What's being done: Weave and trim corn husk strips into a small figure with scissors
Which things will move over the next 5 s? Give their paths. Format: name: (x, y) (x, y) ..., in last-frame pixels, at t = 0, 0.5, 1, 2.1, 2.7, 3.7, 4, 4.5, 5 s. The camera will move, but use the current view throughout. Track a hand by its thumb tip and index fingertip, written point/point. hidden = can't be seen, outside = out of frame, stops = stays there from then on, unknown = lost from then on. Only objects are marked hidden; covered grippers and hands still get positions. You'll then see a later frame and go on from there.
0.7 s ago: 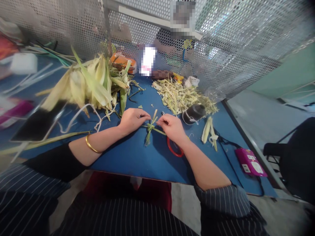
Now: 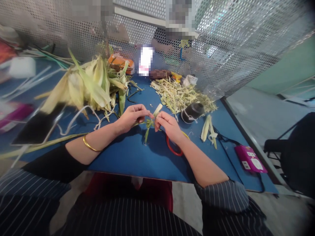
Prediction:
woven corn husk figure: (150, 123) (151, 121) (161, 117) (156, 112) (160, 118) (162, 118) (163, 120) (161, 119) (156, 118)
left hand: (150, 112)/(145, 117) (153, 117)/(151, 119) (158, 117)/(154, 116) (159, 112)/(156, 119) (164, 121)/(159, 122) (161, 113)/(159, 123) (163, 122)/(158, 127) (164, 118)/(160, 123) (161, 116)/(157, 121)
right hand: (157, 117)/(159, 124) (152, 121)/(152, 121) (168, 110)/(168, 117) (176, 111)/(178, 105) (162, 117)/(162, 116) (167, 115)/(166, 116) (164, 118)/(163, 120) (167, 114)/(166, 116) (165, 115)/(163, 115)

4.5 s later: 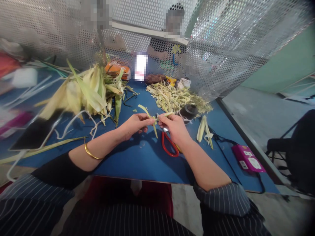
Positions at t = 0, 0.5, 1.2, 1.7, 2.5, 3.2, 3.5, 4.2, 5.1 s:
woven corn husk figure: (154, 121) (149, 120) (141, 116) (139, 113) (137, 105) (141, 109) stops
red and yellow handled scissors: (167, 134) (167, 134) (167, 134) (168, 129) (159, 120) (159, 123) (158, 123) (158, 122) (167, 113)
left hand: (156, 120)/(154, 124) (153, 118)/(150, 123) (145, 115)/(142, 119) (142, 111)/(138, 115) (138, 101)/(135, 106) (141, 106)/(140, 110) stops
right hand: (159, 116)/(159, 118) (157, 117)/(156, 117) (166, 124)/(167, 121) (174, 139)/(174, 126) (162, 124)/(158, 127) (156, 127)/(154, 127) (154, 128)/(154, 128) (154, 126)/(154, 129) (163, 118)/(162, 117)

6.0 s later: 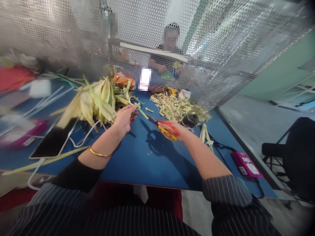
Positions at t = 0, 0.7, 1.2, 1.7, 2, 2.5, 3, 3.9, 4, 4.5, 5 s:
woven corn husk figure: (137, 107) (145, 110) (148, 111) (148, 112) (148, 112) (149, 112) (147, 111) (159, 126) (158, 125) (153, 119) (146, 112)
red and yellow handled scissors: (159, 125) (170, 120) (172, 126) (169, 128) (169, 128) (169, 128) (175, 126) (176, 125) (177, 124) (184, 121) (166, 132)
left hand: (139, 105)/(136, 107) (146, 112)/(143, 112) (149, 113)/(147, 110) (149, 115)/(148, 112) (149, 115)/(149, 112) (149, 116)/(148, 112) (148, 111)/(145, 110) (159, 125)/(159, 127) (157, 124)/(156, 125) (154, 120)/(152, 118) (150, 113)/(144, 111)
right hand: (157, 123)/(157, 127) (164, 122)/(165, 121) (169, 135)/(171, 122) (170, 133)/(170, 122) (169, 133)/(169, 123) (169, 133)/(170, 123) (171, 130)/(169, 123) (166, 127)/(168, 121) (167, 126)/(170, 121) (178, 121)/(179, 117) (169, 132)/(161, 135)

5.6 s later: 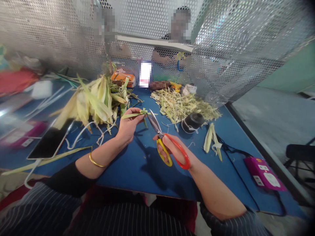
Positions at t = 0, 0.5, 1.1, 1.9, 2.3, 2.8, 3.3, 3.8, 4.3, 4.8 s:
woven corn husk figure: (143, 113) (144, 114) (144, 114) (144, 114) (141, 111) (150, 119) (157, 127) (160, 131) (160, 139) (159, 137)
red and yellow handled scissors: (162, 136) (162, 137) (162, 137) (172, 129) (169, 129) (166, 133) stops
left hand: (146, 115)/(142, 112) (147, 116)/(143, 114) (147, 117)/(144, 114) (146, 115)/(144, 113) (144, 114)/(142, 111) (149, 120)/(147, 119) (157, 127)/(155, 128) (159, 131)/(160, 132) (158, 137)/(158, 138) (161, 134)/(161, 136)
right hand: (163, 136)/(156, 139) (160, 137)/(158, 143) (156, 139)/(158, 144) (167, 129)/(165, 131) (164, 131)/(168, 127) (167, 137)/(168, 131) (165, 133)/(165, 121) (162, 134)/(162, 128) (163, 132)/(164, 135) (162, 130)/(165, 138)

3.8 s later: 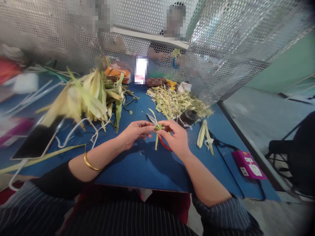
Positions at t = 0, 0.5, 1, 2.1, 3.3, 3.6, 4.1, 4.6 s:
woven corn husk figure: (157, 128) (156, 136) (155, 134) (152, 132) stops
right hand: (158, 130)/(158, 124) (159, 128)/(160, 132) (159, 126)/(161, 134) (152, 134)/(155, 132) (154, 133)/(156, 133) stops

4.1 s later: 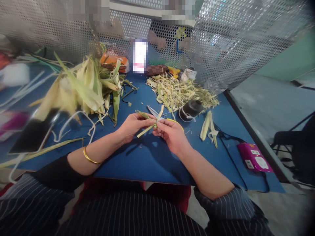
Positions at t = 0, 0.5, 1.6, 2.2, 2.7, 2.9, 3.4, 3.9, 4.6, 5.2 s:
woven corn husk figure: (154, 123) (154, 123) (146, 116) (137, 105) (138, 106) (139, 107) (140, 108) (140, 109) (145, 113) (157, 123)
red and yellow handled scissors: (163, 122) (163, 122) (163, 122) (165, 115) (157, 122) (157, 122) (156, 123) (163, 117) (165, 117) (170, 114)
left hand: (156, 121)/(156, 120) (156, 120)/(155, 121) (149, 113)/(147, 115) (140, 104)/(138, 105) (141, 106)/(139, 107) (142, 107)/(140, 108) (143, 107)/(141, 108) (143, 107)/(141, 108) (144, 109)/(144, 112) (154, 124)/(156, 123)
right hand: (157, 123)/(156, 124) (156, 125)/(156, 126) (170, 131)/(168, 121) (162, 121)/(164, 112) (155, 131)/(157, 120) (155, 130)/(157, 120) (154, 129)/(155, 125) (158, 120)/(160, 118) (157, 122)/(160, 118) (160, 118)/(162, 114)

